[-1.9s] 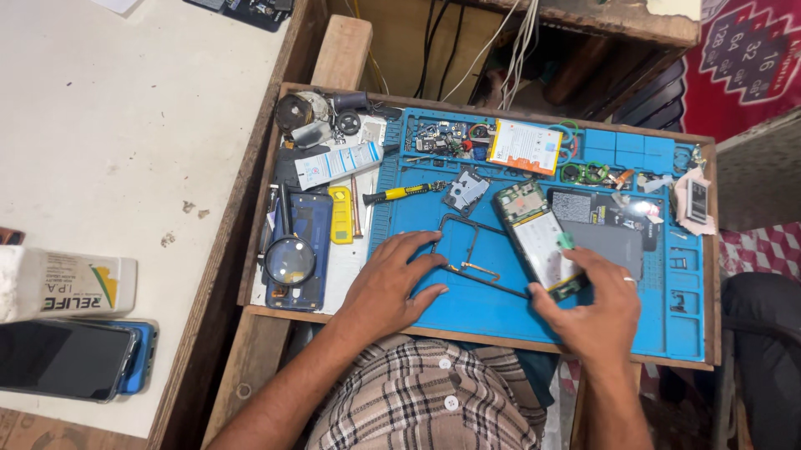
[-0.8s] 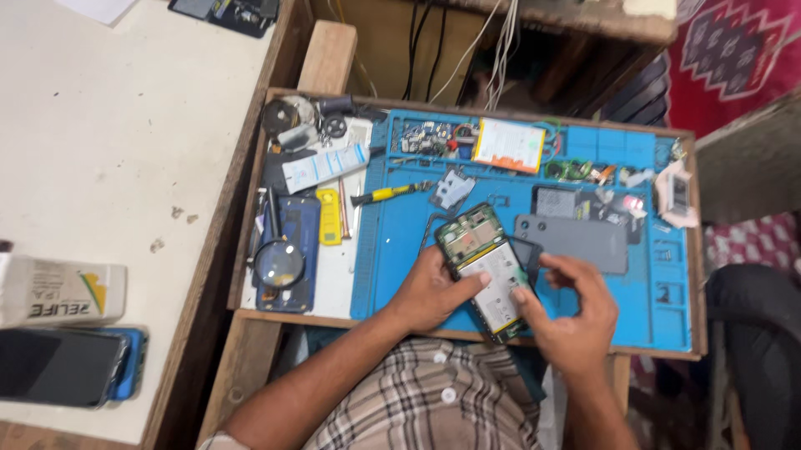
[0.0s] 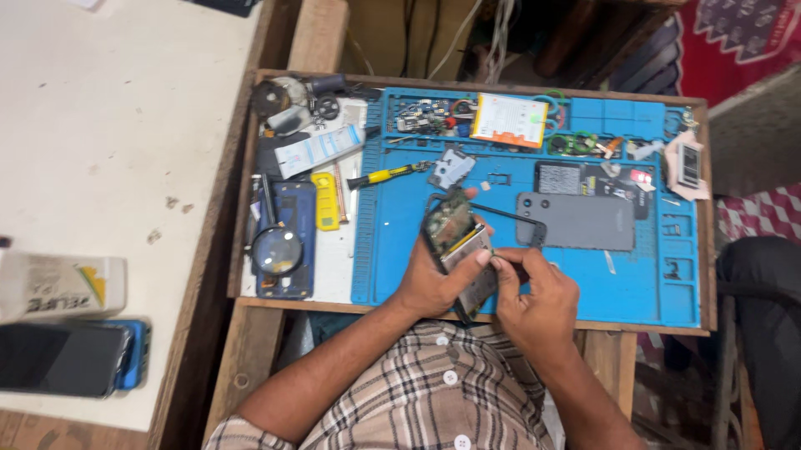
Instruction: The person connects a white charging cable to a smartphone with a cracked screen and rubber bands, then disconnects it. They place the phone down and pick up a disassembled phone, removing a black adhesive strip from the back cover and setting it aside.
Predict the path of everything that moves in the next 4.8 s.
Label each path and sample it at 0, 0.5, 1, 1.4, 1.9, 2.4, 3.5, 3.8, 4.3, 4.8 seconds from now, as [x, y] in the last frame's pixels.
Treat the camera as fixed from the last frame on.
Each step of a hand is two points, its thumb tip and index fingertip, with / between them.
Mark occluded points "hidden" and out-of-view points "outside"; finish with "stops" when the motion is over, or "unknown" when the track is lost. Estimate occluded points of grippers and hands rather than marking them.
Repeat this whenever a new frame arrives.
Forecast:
disassembled phone chassis: [462, 255] [449, 246] [445, 248] [446, 251] [448, 259] [454, 276] [446, 269] [455, 258] [483, 279] [443, 264]
white phone battery with green pull tab: [472, 266] [499, 267] [582, 212] [584, 208] [579, 180] stops
grey phone back cover: [574, 221] [574, 221] [574, 221] [569, 207] [565, 178] hidden [573, 185] stops
grey and black motherboard shield: [452, 167] [452, 167] [452, 167] [452, 167] [452, 167] [448, 173] [474, 170] stops
left hand: [484, 253]/[469, 194] [458, 248]/[454, 185] [449, 227]/[452, 187] [463, 237]/[457, 189] [474, 263]/[466, 200] [475, 288]/[475, 256] [470, 275]/[461, 212] [479, 268]/[467, 203] [505, 289]/[509, 221] [424, 246]/[472, 207]
right hand: [495, 258]/[501, 255] [525, 265]/[546, 233] [587, 200]/[574, 184] [588, 239]/[585, 185] [565, 188]/[561, 157] [465, 191]/[439, 149] [573, 177]/[573, 151] [612, 259]/[619, 234] [602, 259]/[604, 245] [656, 203]/[662, 190]

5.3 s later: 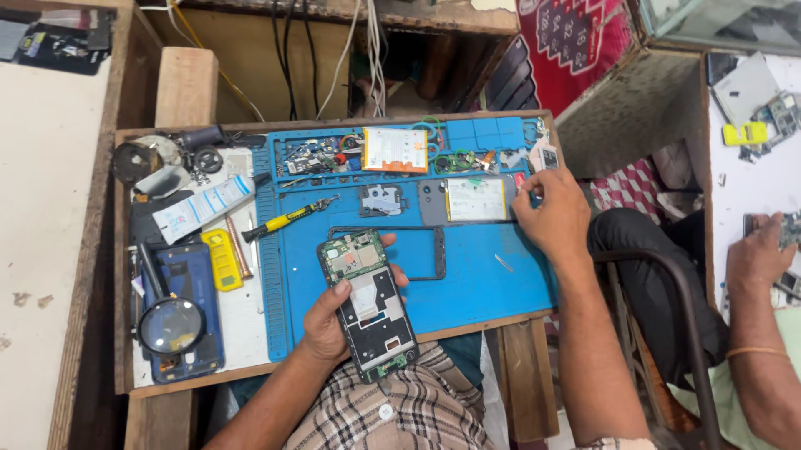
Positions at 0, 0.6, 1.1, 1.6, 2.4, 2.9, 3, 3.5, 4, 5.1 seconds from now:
disassembled phone chassis: [368, 304] [389, 311] [387, 315] [389, 330] [368, 301] [363, 298] [387, 294] [415, 280] [396, 291] [402, 307]
small thin metal blade: [503, 262] [503, 262] [495, 271] [491, 272] [483, 275] [487, 273] [488, 271] [488, 269] hidden hidden
left hand: [346, 283]/[389, 239] [375, 278]/[419, 254] [351, 274]/[415, 257] [379, 299]/[424, 275] [316, 253]/[393, 242] [333, 249]/[383, 238] [375, 253]/[381, 233] [399, 263]/[393, 225] [383, 260]/[394, 229] [398, 287]/[415, 245]
right hand: [521, 190]/[530, 188] [529, 196]/[538, 186] [506, 281]/[505, 266] [506, 290]/[509, 273] [490, 280]/[494, 272] [493, 278]/[496, 270] [493, 276]/[496, 269] [495, 273]/[496, 264] [501, 269]/[504, 261] [486, 252]/[485, 241]

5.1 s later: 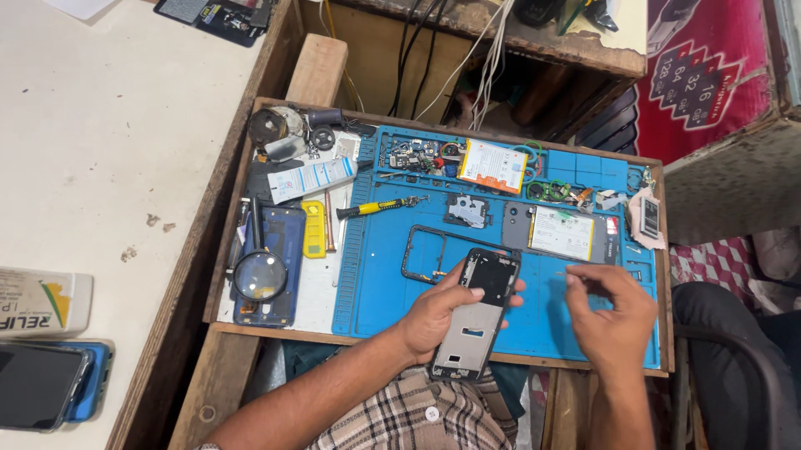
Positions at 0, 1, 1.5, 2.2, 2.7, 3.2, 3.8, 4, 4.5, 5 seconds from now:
disassembled phone chassis: [476, 314] [465, 333] [429, 321] [434, 289] [457, 293] [482, 284] [453, 291] [465, 293] [465, 295] [471, 297]
left hand: [478, 293]/[502, 256] [480, 301]/[502, 273] [403, 263]/[453, 252] [400, 238]/[452, 225] [461, 261]/[481, 227] [483, 304]/[512, 262] [475, 261]/[478, 252] [487, 267]/[490, 258] [487, 253]/[488, 257] [495, 264]/[492, 257]
right hand: [575, 281]/[576, 271] [494, 280]/[498, 272] [449, 204]/[446, 197] [575, 283]/[575, 273] [565, 294]/[573, 289] [564, 296]/[566, 282] [557, 304]/[558, 288] [558, 302]/[561, 291] [565, 298]/[569, 292] [567, 300]/[571, 294]

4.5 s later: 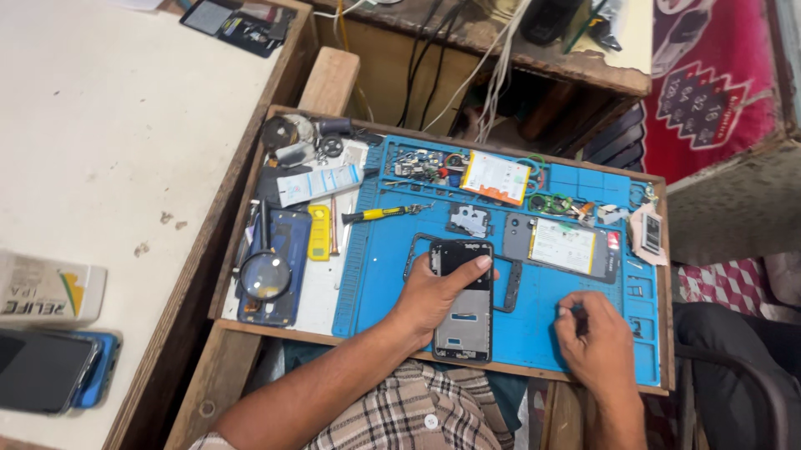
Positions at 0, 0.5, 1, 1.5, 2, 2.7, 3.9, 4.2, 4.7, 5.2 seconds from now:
disassembled phone chassis: [463, 301] [469, 304] [466, 300] [470, 300] [483, 301] [480, 303] [477, 304] [482, 304] stops
small thin metal blade: hidden hidden [560, 306] [555, 296] [515, 287] [507, 285] [508, 282] [509, 279] hidden hidden
left hand: [486, 262]/[487, 266] [493, 272]/[491, 266] [488, 283]/[482, 270] [489, 285]/[486, 268] [499, 299]/[497, 276] [501, 296]/[497, 276] [496, 290]/[494, 271] [495, 293]/[494, 265] stops
right hand: [563, 310]/[566, 304] [564, 312]/[569, 307] [569, 309]/[570, 302] [562, 303]/[561, 291] [525, 291]/[528, 284] [517, 294]/[520, 286] [514, 290]/[520, 283] [514, 291]/[520, 284] [510, 293]/[518, 292] [507, 291]/[515, 291]

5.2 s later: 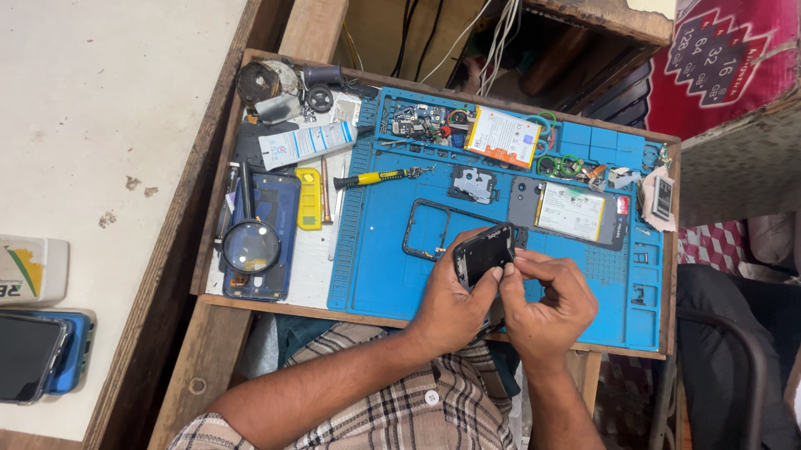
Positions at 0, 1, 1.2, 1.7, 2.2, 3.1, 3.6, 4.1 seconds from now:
disassembled phone chassis: [486, 275] [482, 280] [485, 282] [482, 285] [478, 277] [516, 310] [502, 272] [507, 282]
left hand: [496, 272]/[498, 237] [489, 272]/[492, 244] [488, 275]/[493, 247] [490, 280]/[493, 248] [469, 245]/[480, 222] [479, 257]/[531, 307] [457, 234]/[518, 257] [465, 244]/[518, 271]
right hand: [510, 265]/[519, 265] [519, 263]/[528, 258] [527, 258]/[533, 252] [515, 256]/[522, 248] [549, 285]/[547, 291] [607, 284]/[607, 283] [583, 299]/[586, 288] [603, 287]/[607, 280]

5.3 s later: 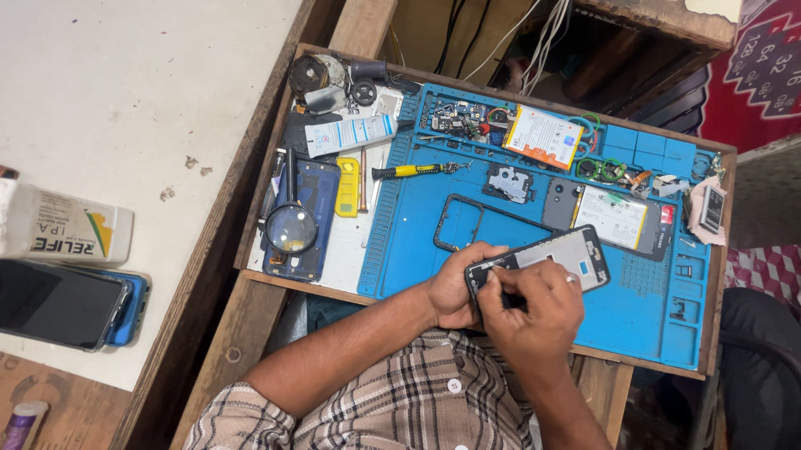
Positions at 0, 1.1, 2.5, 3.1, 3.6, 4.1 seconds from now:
right hand: [488, 278]/[499, 274] [475, 284]/[482, 276] [479, 283]/[485, 274] [480, 291]/[484, 280] [482, 290]/[487, 280] [482, 283]/[492, 274]

